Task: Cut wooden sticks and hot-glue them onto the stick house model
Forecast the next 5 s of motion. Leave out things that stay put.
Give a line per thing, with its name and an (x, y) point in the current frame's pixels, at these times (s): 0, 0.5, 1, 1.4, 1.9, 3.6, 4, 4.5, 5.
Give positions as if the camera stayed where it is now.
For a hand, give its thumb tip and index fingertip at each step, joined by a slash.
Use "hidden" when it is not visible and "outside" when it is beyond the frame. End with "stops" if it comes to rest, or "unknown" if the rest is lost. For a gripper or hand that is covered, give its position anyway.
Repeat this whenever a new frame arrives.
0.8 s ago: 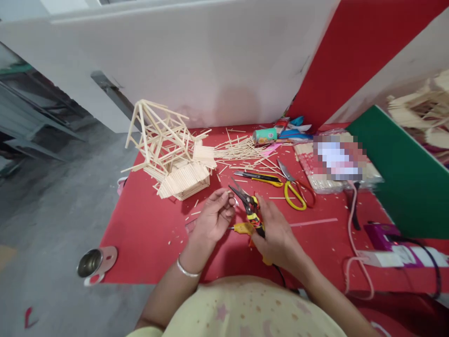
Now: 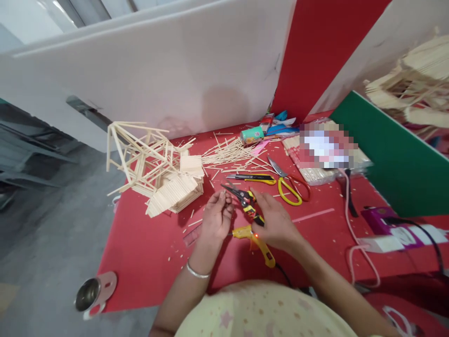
black and yellow snips: (246, 201) (239, 204) (240, 203) (243, 204) (241, 206) (246, 197) (241, 177) (250, 139) (244, 141)
short wooden stick: (226, 192) (225, 194) (228, 191) (227, 190) (229, 188) (230, 179) hidden hidden hidden
left hand: (226, 193)/(223, 195) (228, 194)/(225, 194) (231, 192)/(225, 195) (233, 192)/(227, 194) (229, 188)/(227, 190) (235, 180)/(233, 188) (248, 170)/(236, 166) (272, 132)/(253, 130) (264, 136)/(253, 136)
right hand: (255, 219)/(251, 189) (250, 223)/(246, 192) (248, 222)/(243, 194) (246, 223)/(239, 195) (241, 226)/(228, 206) (250, 218)/(238, 194) (243, 206)/(236, 188) (251, 168)/(249, 156) (246, 160)/(243, 153)

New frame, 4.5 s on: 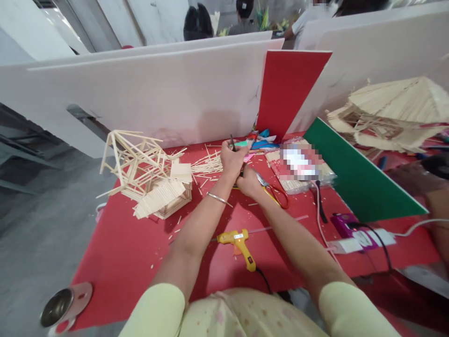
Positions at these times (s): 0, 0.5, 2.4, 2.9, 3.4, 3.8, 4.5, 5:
black and yellow snips: (235, 152) (230, 153) (239, 168) (258, 196) (243, 204) (243, 207) (239, 208) (239, 208)
right hand: (235, 177)/(235, 167) (232, 170)/(230, 164) (245, 178)/(249, 177) (265, 206)/(266, 198) (250, 214)/(255, 194) (248, 217)/(254, 198) (243, 213)/(242, 209) (256, 214)/(252, 208)

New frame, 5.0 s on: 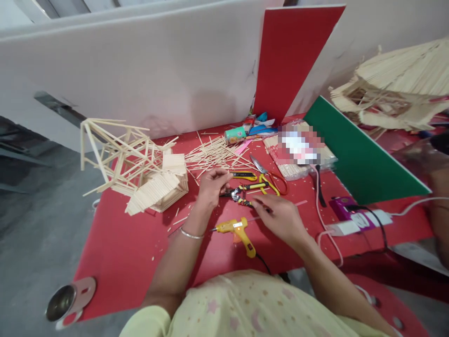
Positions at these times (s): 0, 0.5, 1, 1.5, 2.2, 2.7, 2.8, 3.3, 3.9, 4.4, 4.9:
yellow utility knife: (243, 175) (243, 175) (243, 175) (240, 170) (225, 200) (243, 175) (247, 169) (237, 171) stops
short wooden stick: (231, 173) (226, 195) (207, 193) (197, 193) (201, 199) (208, 206) (203, 203) (196, 192) (184, 194) (177, 180) (177, 179)
left hand: (234, 174)/(227, 174) (232, 197)/(232, 196) (209, 193)/(211, 198) (198, 194)/(201, 199) (203, 202)/(204, 204) (205, 205)/(209, 214) (205, 204)/(208, 211) (194, 194)/(202, 196) (181, 196)/(191, 212) (172, 184)/(179, 188) (173, 179)/(177, 183)
right hand: (255, 202)/(251, 197) (227, 190)/(228, 195) (242, 181)/(241, 180) (231, 175)/(234, 170) (229, 200)/(218, 193) (243, 180)/(241, 176) (246, 173)/(247, 168) (214, 190)/(210, 187) (193, 199)/(183, 196) (186, 186)/(177, 181) (186, 183)/(176, 179)

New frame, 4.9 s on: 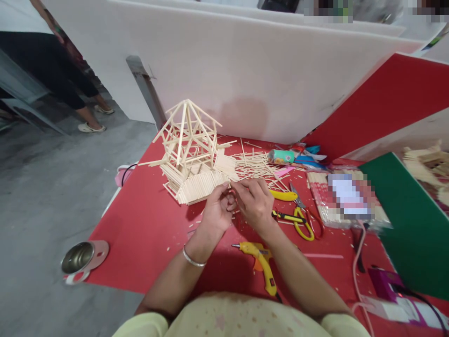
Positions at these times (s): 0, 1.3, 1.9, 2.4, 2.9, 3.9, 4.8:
short wooden stick: (230, 183) (231, 186) (241, 221) hidden hidden hidden hidden
left hand: (229, 183)/(227, 187) (232, 185)/(229, 190) (222, 221)/(220, 221) (205, 224)/(209, 225) (219, 212)/(220, 216) (209, 210)/(211, 213) (219, 213)/(220, 217)
right hand: (237, 191)/(231, 183) (237, 194)/(232, 185) (247, 223)/(245, 223) (233, 227)/(234, 229) (237, 229)/(239, 230) (228, 212)/(227, 213) (256, 233)/(255, 234)

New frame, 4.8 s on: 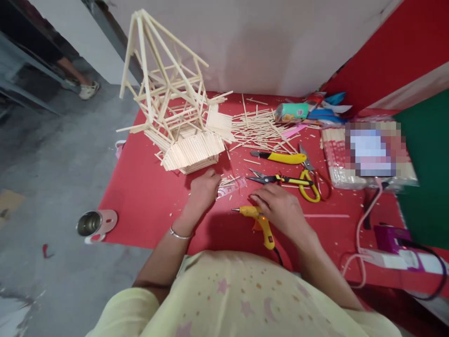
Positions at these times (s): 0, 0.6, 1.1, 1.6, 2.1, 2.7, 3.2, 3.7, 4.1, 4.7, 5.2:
short wooden stick: (219, 181) (202, 182) (216, 197) (216, 196) (228, 154) (223, 144) (225, 144) (225, 145) (224, 143) (225, 144) (235, 161)
left hand: (218, 181)/(219, 185) (201, 187)/(197, 185) (216, 199)/(218, 202) (216, 195)/(214, 206) (221, 159)/(225, 160) unknown
right hand: (256, 197)/(254, 198) (253, 200)/(250, 202) (224, 204)/(218, 201) (224, 202)/(218, 200) (232, 162)/(228, 162) (228, 151)/(225, 152) (227, 153)/(223, 152) (227, 152)/(223, 152) (226, 151)/(223, 151) (227, 151)/(224, 152) (240, 171)/(235, 171)

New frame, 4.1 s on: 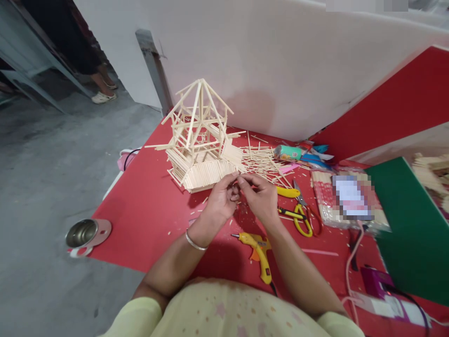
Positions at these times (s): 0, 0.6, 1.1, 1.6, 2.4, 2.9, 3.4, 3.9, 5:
black and yellow snips: (287, 215) (287, 215) (287, 215) (273, 215) (291, 215) (287, 218) (285, 218) (294, 193) (286, 211)
short wooden stick: (239, 172) (239, 173) (247, 189) (261, 201) (277, 194) (281, 199) (282, 197) hidden (286, 185)
left hand: (238, 174)/(233, 177) (240, 175)/(235, 179) (250, 191)/(245, 195) (265, 205)/(258, 205) (280, 199)/(274, 197) (281, 203)/(276, 201) (286, 203)/(276, 193) (318, 185)/(298, 180) (291, 194)/(278, 206)
right hand: (241, 179)/(236, 179) (241, 180)/(237, 180) (250, 199)/(244, 198) (281, 236)/(284, 207) (288, 234)/(292, 205) (283, 236)/(287, 205) (280, 233)/(277, 206) (275, 218)/(273, 206) (275, 231)/(275, 224)

